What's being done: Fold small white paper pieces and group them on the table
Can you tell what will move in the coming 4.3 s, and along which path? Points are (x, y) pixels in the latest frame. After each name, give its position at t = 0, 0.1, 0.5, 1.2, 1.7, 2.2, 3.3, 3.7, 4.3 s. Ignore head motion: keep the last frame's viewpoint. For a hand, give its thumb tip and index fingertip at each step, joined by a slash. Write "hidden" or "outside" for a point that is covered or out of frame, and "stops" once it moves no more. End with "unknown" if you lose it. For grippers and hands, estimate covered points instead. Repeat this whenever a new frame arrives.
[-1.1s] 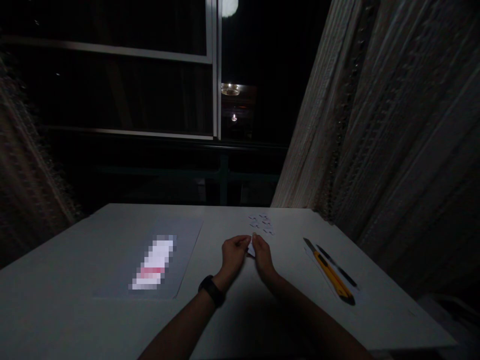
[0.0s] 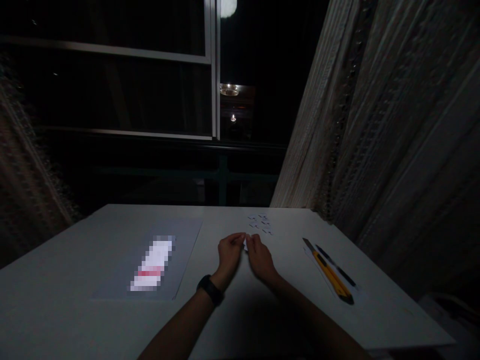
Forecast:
left hand: (245, 237)/(245, 235) (245, 237)/(246, 236) (247, 237)/(246, 235) (247, 237)/(248, 237) (247, 238)/(247, 237) (245, 238)/(247, 236) (247, 237)/(248, 240) (251, 239)/(251, 239) (255, 248)/(249, 244)

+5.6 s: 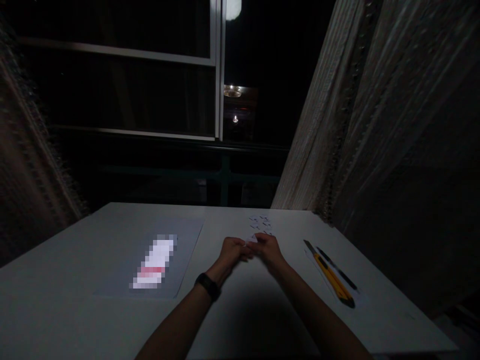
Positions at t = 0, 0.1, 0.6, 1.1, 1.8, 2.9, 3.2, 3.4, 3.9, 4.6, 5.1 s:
small folded white paper: (252, 241) (253, 241) (246, 243) (243, 236) (244, 242) (253, 244) (252, 247) (252, 250) (254, 250) (254, 250) (251, 246)
left hand: (253, 250)/(248, 249) (253, 251)/(251, 248) (245, 235)/(248, 235) (244, 234)/(241, 232) (248, 238)/(243, 235) (252, 239)/(252, 238) (253, 241)/(252, 240) (253, 242)/(252, 242) (255, 245)/(253, 240) stops

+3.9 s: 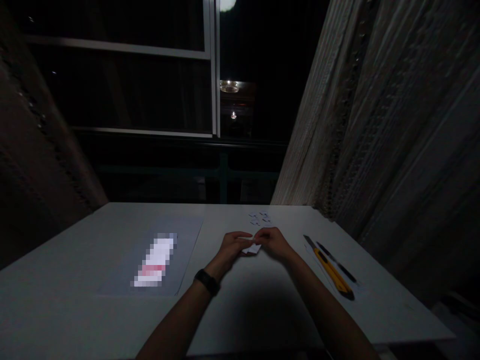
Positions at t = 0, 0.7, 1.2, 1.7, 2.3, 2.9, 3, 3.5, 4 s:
right hand: (254, 241)/(255, 242) (257, 240)/(255, 241) (255, 238)/(253, 240) (254, 237)/(253, 239) (254, 233)/(255, 236) (256, 232)/(258, 235) (256, 232)/(257, 236) (256, 234)/(256, 238) (258, 225)/(256, 236)

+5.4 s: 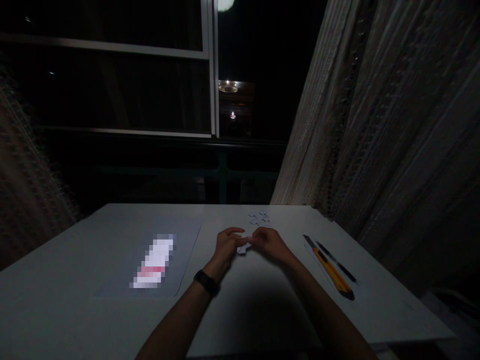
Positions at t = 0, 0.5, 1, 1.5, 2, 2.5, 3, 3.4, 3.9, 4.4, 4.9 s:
small folded white paper: (243, 248) (243, 248) (243, 245) (245, 246) (245, 240) (244, 237) (244, 238) (245, 236) stops
left hand: (250, 239)/(244, 233) (250, 236)/(243, 243) (246, 233)/(240, 243) (246, 235)/(240, 244) (246, 230)/(248, 241) (249, 231)/(246, 236) (249, 233)/(245, 237) (249, 232)/(247, 234) (252, 239)/(247, 235) (250, 239)/(246, 236) (248, 241)/(246, 236)

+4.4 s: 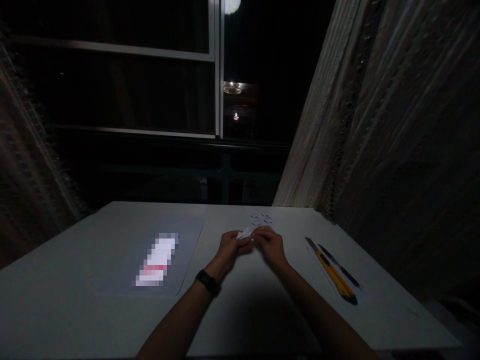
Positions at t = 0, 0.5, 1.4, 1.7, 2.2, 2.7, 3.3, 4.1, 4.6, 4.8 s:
small folded white paper: (245, 234) (245, 234) (244, 234) (243, 234) (248, 236) (249, 238) (250, 238) (251, 238) (246, 257) (247, 256)
left hand: (252, 240)/(249, 236) (250, 241)/(248, 237) (249, 243)/(248, 237) (246, 242)/(248, 237) (249, 242)/(252, 238) (252, 234)/(249, 236) (254, 233)/(250, 235) (254, 233)/(253, 237) (256, 256)/(254, 258) (256, 254)/(255, 256)
right hand: (254, 235)/(253, 236) (253, 237)/(251, 238) (252, 237)/(252, 231) (251, 236)/(250, 232) (256, 239)/(255, 236) (259, 236)/(260, 235) (256, 235)/(257, 246) (258, 236)/(257, 243) (255, 248)/(254, 255) (257, 242)/(256, 252)

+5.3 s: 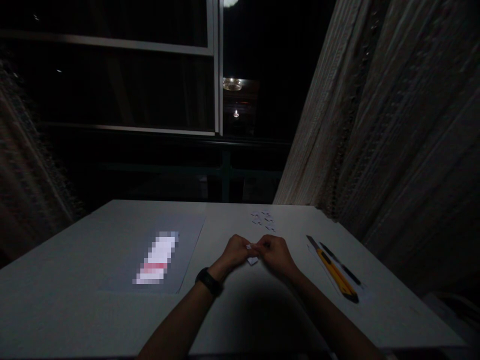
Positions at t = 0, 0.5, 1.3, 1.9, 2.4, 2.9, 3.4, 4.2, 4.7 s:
small folded white paper: (252, 256) (257, 250) (257, 252) (260, 259) (261, 262) (259, 264) (260, 260) (259, 255) (258, 253)
left hand: (260, 254)/(252, 258) (260, 250)/(253, 251) (258, 240)/(258, 247) (261, 246)/(260, 252) (261, 248)/(262, 252) (261, 249)/(260, 255) (262, 250)/(261, 251) (260, 241)/(256, 250) (259, 237)/(257, 246)
right hand: (253, 245)/(256, 251) (259, 239)/(264, 246) (257, 249)/(262, 251) (258, 255)/(267, 256) (259, 259)/(268, 258) (258, 260)/(267, 259) (260, 257)/(264, 256) (260, 254)/(266, 255) (260, 244)/(264, 252)

